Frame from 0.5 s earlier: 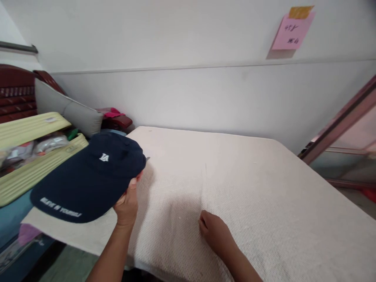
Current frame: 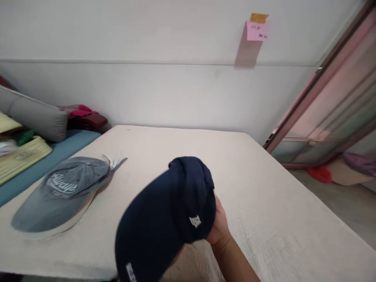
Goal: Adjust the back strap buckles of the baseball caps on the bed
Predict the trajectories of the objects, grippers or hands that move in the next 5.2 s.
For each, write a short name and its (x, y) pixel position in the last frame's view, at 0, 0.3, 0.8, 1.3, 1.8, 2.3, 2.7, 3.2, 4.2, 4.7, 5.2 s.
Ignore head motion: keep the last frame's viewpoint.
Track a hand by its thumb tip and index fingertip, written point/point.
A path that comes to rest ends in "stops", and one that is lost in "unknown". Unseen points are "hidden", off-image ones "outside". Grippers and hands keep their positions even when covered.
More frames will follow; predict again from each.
navy baseball cap: (170, 213) (195, 238) (196, 239) (196, 261) (191, 270) (195, 266) (196, 265) (196, 269) stops
right hand: (208, 190)/(194, 189) (221, 215)/(209, 201) (226, 209)/(213, 206) (215, 245)/(207, 236) (214, 207)/(210, 208) (218, 204)/(218, 206) (211, 210)/(209, 212) (210, 211)/(208, 218) (207, 221)/(204, 226) stops

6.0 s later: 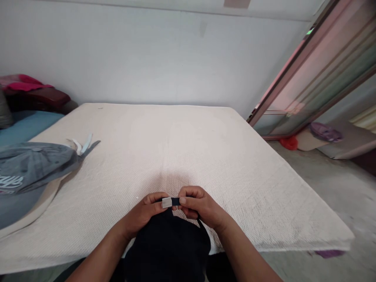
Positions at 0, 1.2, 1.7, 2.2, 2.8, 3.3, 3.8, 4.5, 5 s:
navy baseball cap: (169, 247) (167, 250) (169, 252) (169, 249) (168, 252) (169, 251) (168, 250) (169, 257) (168, 257)
right hand: (179, 200)/(181, 207) (177, 202)/(180, 208) (179, 199)/(183, 205) (178, 196)/(182, 203) (178, 199)/(181, 206) (179, 198)/(181, 204) (178, 198)/(183, 200) (178, 195)/(180, 201) (176, 197)/(174, 195)

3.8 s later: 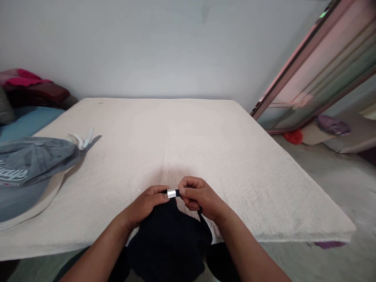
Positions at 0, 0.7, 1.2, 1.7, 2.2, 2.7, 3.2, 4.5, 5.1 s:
navy baseball cap: (169, 240) (170, 246) (169, 246) (169, 246) (169, 247) (170, 246) (170, 245) (171, 247) (172, 248)
right hand: (179, 190)/(184, 193) (178, 188)/(181, 193) (177, 190)/(174, 187) (182, 186)/(175, 188) (176, 192)/(176, 187) (181, 193)/(177, 190) (180, 195)/(179, 189) (179, 197)/(172, 195) (178, 197)/(172, 196)

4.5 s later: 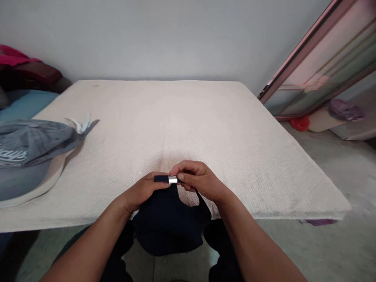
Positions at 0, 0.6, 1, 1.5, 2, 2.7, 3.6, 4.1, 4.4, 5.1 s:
left hand: (171, 184)/(174, 179) (172, 180)/(179, 180) (169, 176)/(172, 183) (170, 178)/(169, 185) (168, 176)/(171, 183) (168, 176)/(164, 182) (170, 179)/(164, 186) (165, 177)/(161, 183) (168, 178)/(170, 185) (171, 181)/(172, 186)
right hand: (178, 176)/(172, 175) (177, 177)/(172, 176) (182, 177)/(176, 169) (178, 178)/(179, 178) (176, 178)/(175, 174) (172, 182)/(171, 176) (174, 183)/(173, 180) (174, 183)/(174, 179) (174, 185)/(174, 182) (177, 185)/(172, 176)

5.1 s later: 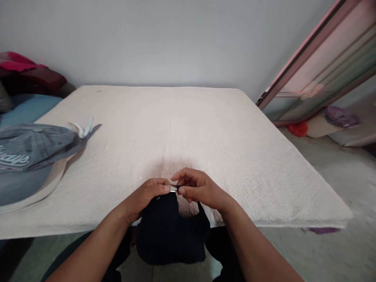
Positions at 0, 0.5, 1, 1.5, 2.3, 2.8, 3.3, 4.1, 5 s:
navy baseball cap: (172, 230) (173, 230) (170, 216) (180, 201) (151, 151) (244, 95) (248, 116) stops
left hand: (172, 187)/(173, 192) (171, 184)/(172, 193) (153, 168)/(156, 172) (156, 169)/(160, 166) (127, 146)/(131, 136) (159, 155)/(164, 151) (152, 156)/(154, 153) (44, 185)/(35, 186) (15, 203)/(6, 206)
right hand: (178, 192)/(173, 182) (181, 186)/(176, 181) (187, 174)/(184, 173) (207, 152)/(204, 152) (193, 163)/(192, 165) (255, 117)/(255, 118) unknown

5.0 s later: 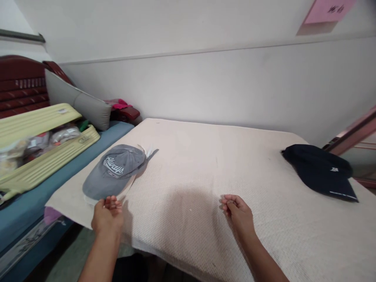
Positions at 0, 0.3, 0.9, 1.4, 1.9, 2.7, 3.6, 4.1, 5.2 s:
gray "Always" baseball cap: (115, 170) (114, 170) (135, 159) (236, 210) (229, 246) (229, 256) (235, 267) stops
left hand: (107, 200)/(104, 200) (101, 196)/(99, 200) (141, 180)/(137, 188) (234, 255)/(230, 259) (209, 208)/(208, 206) (219, 203)/(222, 204) (233, 211)/(231, 212) (233, 210)/(231, 210) (228, 208)/(226, 208)
right hand: (225, 201)/(225, 198) (224, 200)/(224, 197) (211, 199)/(210, 199) (272, 188)/(255, 186) (266, 271)/(236, 241) (264, 203)/(256, 206) (237, 208)/(237, 212) (236, 211)/(235, 216) (237, 213)/(237, 219)

